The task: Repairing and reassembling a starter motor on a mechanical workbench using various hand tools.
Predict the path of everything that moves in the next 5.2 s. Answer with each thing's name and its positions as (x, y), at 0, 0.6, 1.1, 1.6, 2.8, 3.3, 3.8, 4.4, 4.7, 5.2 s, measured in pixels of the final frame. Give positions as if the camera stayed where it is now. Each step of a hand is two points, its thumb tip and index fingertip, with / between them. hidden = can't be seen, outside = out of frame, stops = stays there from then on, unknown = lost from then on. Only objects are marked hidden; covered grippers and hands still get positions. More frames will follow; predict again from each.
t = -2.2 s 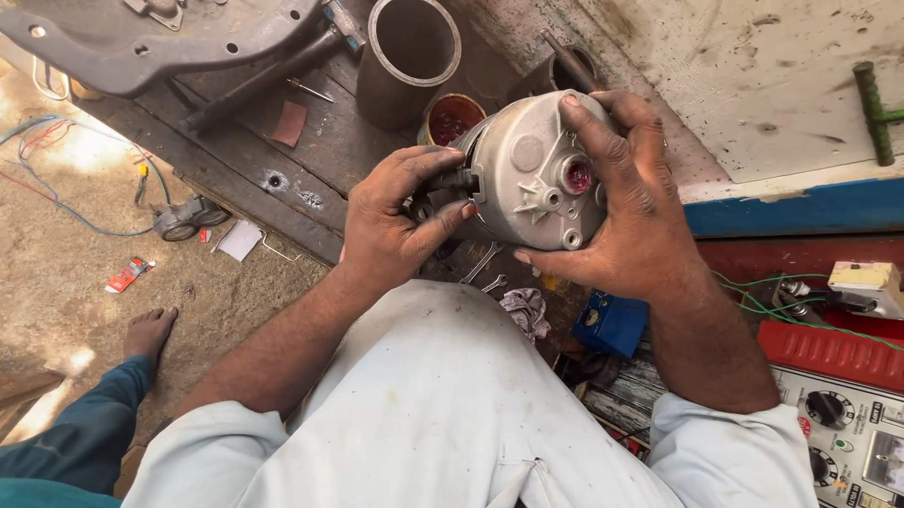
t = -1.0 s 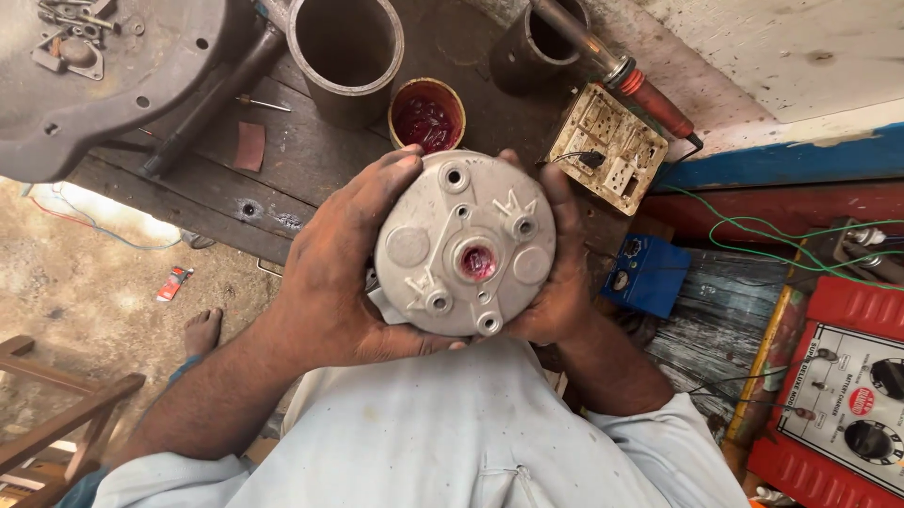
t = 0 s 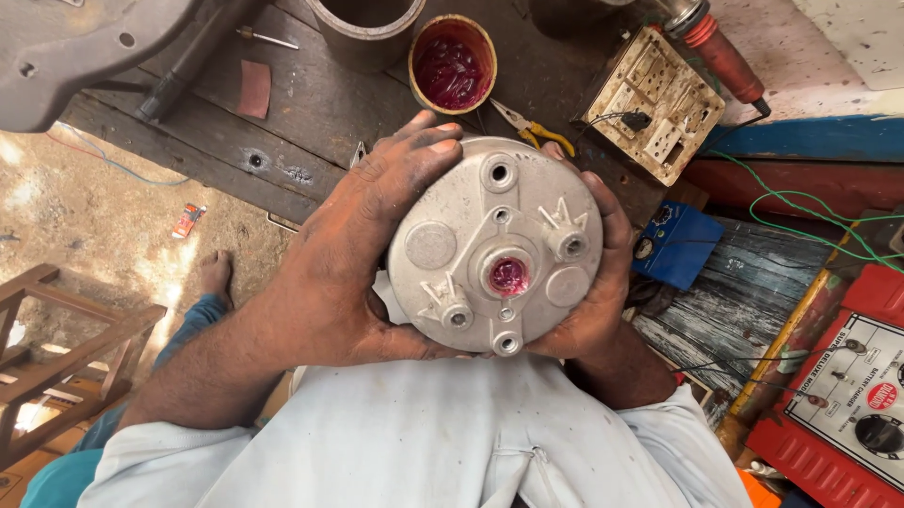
starter motor with silver end cover: (494, 248) (494, 246) (468, 234) (467, 222) (564, 309) (566, 318) (506, 317) (510, 312) (528, 289) (583, 288)
red-handled pliers: hidden hidden (363, 222) (363, 222) (363, 222) (363, 222) (363, 222) (355, 187) (390, 240) (779, 255)
left hand: (468, 351)/(443, 155) (475, 345)/(443, 156) (454, 355)/(447, 165) (446, 337)/(441, 145) (478, 315)/(467, 276) (485, 348)/(467, 280) (431, 381)/(367, 285) (487, 365)/(396, 312) (524, 350)/(421, 223) (567, 348)/(570, 188)
right hand: (501, 356)/(588, 186) (497, 348)/(585, 177) (491, 362)/(551, 208) (495, 343)/(548, 192) (567, 381)/(674, 249) (555, 351)/(658, 251) (536, 300)/(532, 263) (350, 277)/(348, 233) (400, 298)/(395, 245) (828, 491)/outside

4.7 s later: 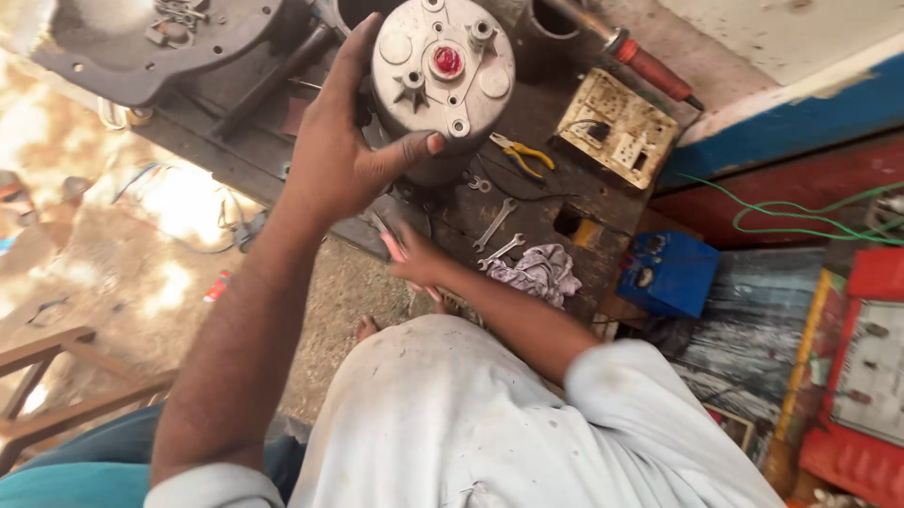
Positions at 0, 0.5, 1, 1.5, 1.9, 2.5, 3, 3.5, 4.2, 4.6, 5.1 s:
starter motor with silver end cover: (441, 87) (484, 95) (482, 98) (481, 96) (484, 92) (475, 94) (471, 97) (469, 97) (475, 91) (485, 106) (479, 120)
red-handled pliers: (398, 251) (689, 155) (709, 84) (648, 97) (619, 123) (617, 104) (645, 107) (542, 142) (638, 110) (636, 121) (632, 154)
left hand: (443, 147)/(364, 22) (486, 168)/outside (482, 174)/(452, 3) (482, 174)/(451, 6) (482, 170)/(456, 11) (478, 162)/(450, 1) (473, 165)/(446, 7) (474, 163)/(446, 6) (469, 142)/(439, 6) (478, 156)/(450, 22) (472, 156)/(443, 22)
right hand: (394, 272)/(394, 226) (695, 237)/(741, 103) (739, 123)/(740, 19) (654, 146)/(667, 39) (649, 121)/(620, 54) (644, 102)/(633, 29) (661, 134)/(668, 30) (572, 170)/(546, 104) (669, 132)/(673, 28) (668, 129)/(635, 67) (639, 163)/(639, 77)

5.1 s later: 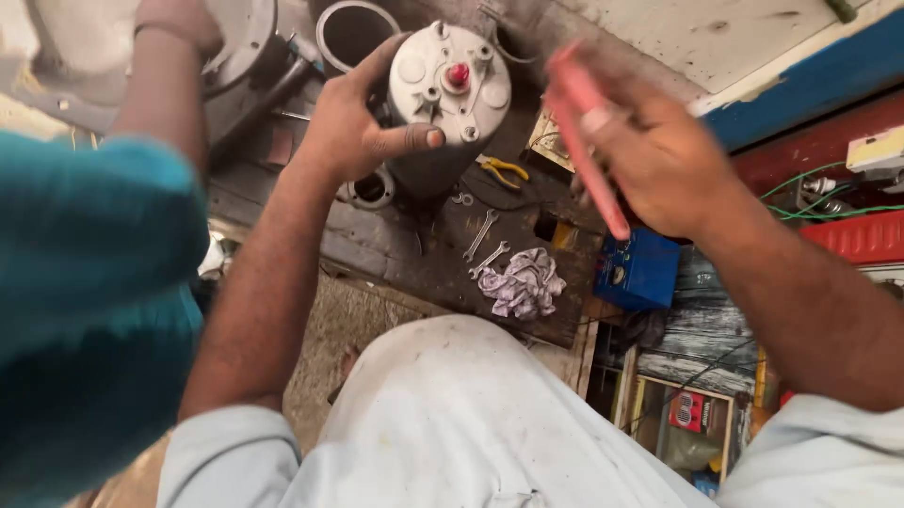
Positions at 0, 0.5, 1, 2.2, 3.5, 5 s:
starter motor with silver end cover: (445, 102) (443, 86) (470, 103) (480, 109) (480, 121) (458, 139)
red-handled pliers: (579, 110) (520, 113) (687, 128) (562, 252) stops
left hand: (441, 134)/(405, 15) (450, 131)/(414, 12) (457, 146)/(425, 33) (460, 164)/(380, 79) (471, 173)/(393, 97) (478, 171)/(397, 94)
right hand: (584, 112)/(576, 39) (537, 148)/(520, 61) (688, 170)/(706, 89) (505, 179)/(482, 77) (551, 157)/(495, 77) (632, 108)/(608, 51)

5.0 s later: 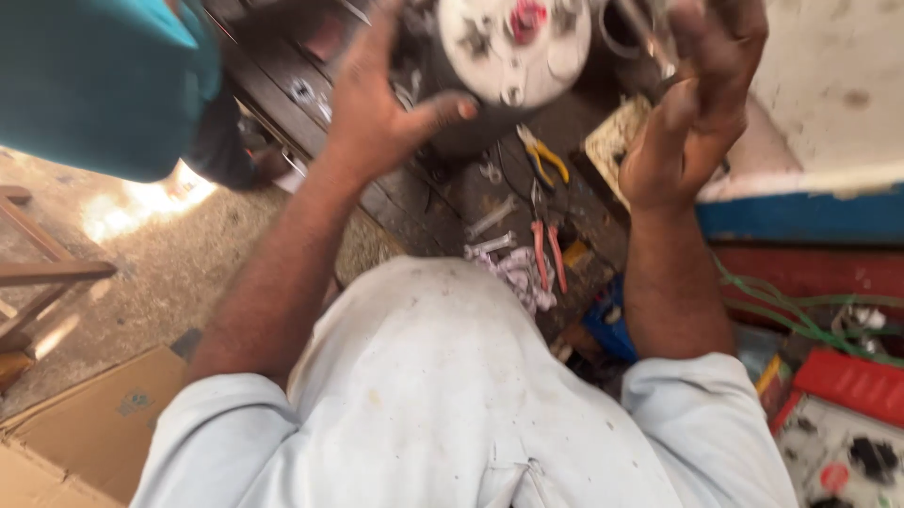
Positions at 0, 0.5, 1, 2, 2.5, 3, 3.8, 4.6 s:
round metal washer: (494, 176) (494, 176) (488, 165) (510, 212) (410, 229) (390, 128) (461, 19) (472, 45)
left hand: (478, 108)/outside (421, 133)/(342, 28) (395, 165)/(281, 41) (443, 208)/(427, 182) (444, 227)/(438, 223) (444, 169)/(441, 142) (463, 113)/(439, 17) (471, 86)/(467, 31)
right hand: (668, 92)/(667, 19) (495, 176)/(516, 129) (496, 173)/(488, 129) (562, 178)/(670, 86) (459, 243)/(477, 207) (499, 122)/outside (498, 72)/outside (500, 90)/outside

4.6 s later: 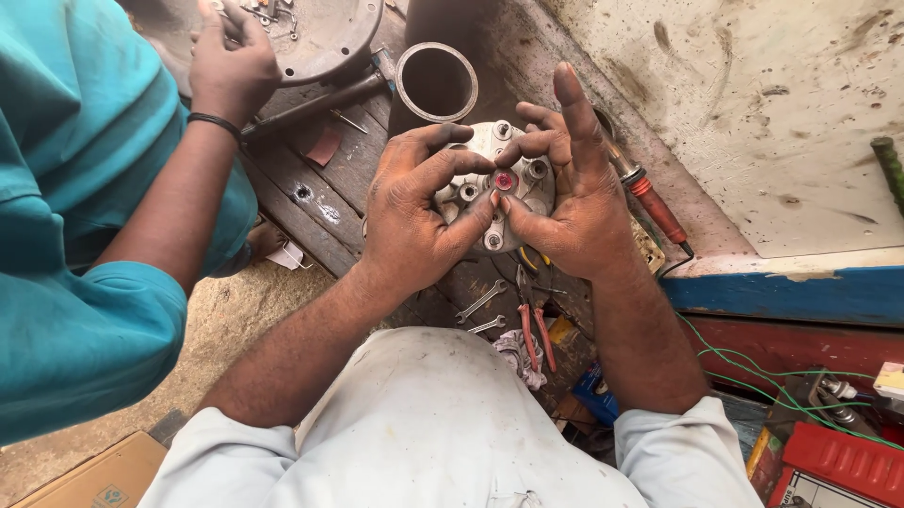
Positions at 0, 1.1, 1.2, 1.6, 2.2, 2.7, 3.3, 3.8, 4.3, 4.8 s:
round metal washer: (503, 183) (504, 183) (504, 183) (470, 167) stops
C-shaped metal retaining clip: hidden hidden hidden hidden (481, 249) (490, 250) (501, 198) (479, 194) (482, 194) (487, 191)
left hand: (488, 201)/(486, 165) (488, 206)/(484, 167) (489, 206)/(484, 168) (487, 202)/(469, 147) (450, 188)/(404, 117) (444, 187)/(404, 95) (452, 186)/(456, 143) (455, 198)/(460, 157) (466, 208)/(468, 159) (475, 207)/(472, 159)
right hand: (508, 204)/(563, 71) (516, 201)/(568, 87) (515, 203)/(566, 92) (599, 192)/(684, 122) (469, 254)/(482, 242) (486, 250)/(491, 245) (520, 208)/(524, 190) (499, 205)/(494, 184) (493, 210)/(492, 186) (489, 206)/(495, 185)

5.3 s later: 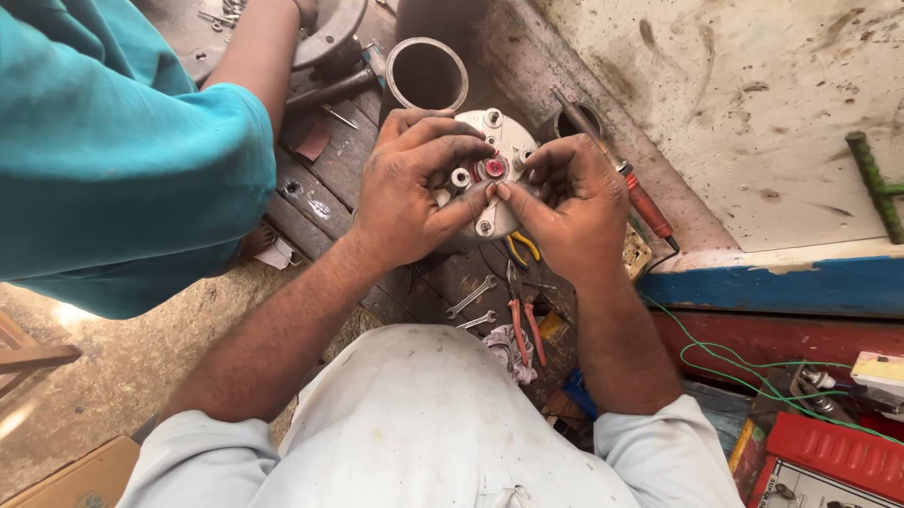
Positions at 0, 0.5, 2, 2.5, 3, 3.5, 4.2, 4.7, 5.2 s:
C-shaped metal retaining clip: (493, 178) hidden (479, 139) stops
stained pale pink rag: (510, 350) (510, 350) (582, 290) (655, 294) (552, 268) (622, 293) (563, 313) (528, 329) (524, 336)
left hand: (486, 192)/(484, 154) (453, 202)/(447, 137) (575, 283)/(571, 263) (596, 342)/(600, 287) (555, 265)/(550, 246) (587, 350)/(601, 298) (560, 312)/(546, 299) (483, 316)/(484, 277) (394, 318)/(382, 287)
right hand: (502, 189)/(532, 169) (572, 260)/(587, 232) (573, 328)/(594, 282) (685, 302)/(670, 262) (556, 307)/(572, 298) (632, 287)/(649, 260) (564, 330)/(580, 307) (521, 330)/(547, 304) (491, 221)/(506, 171)

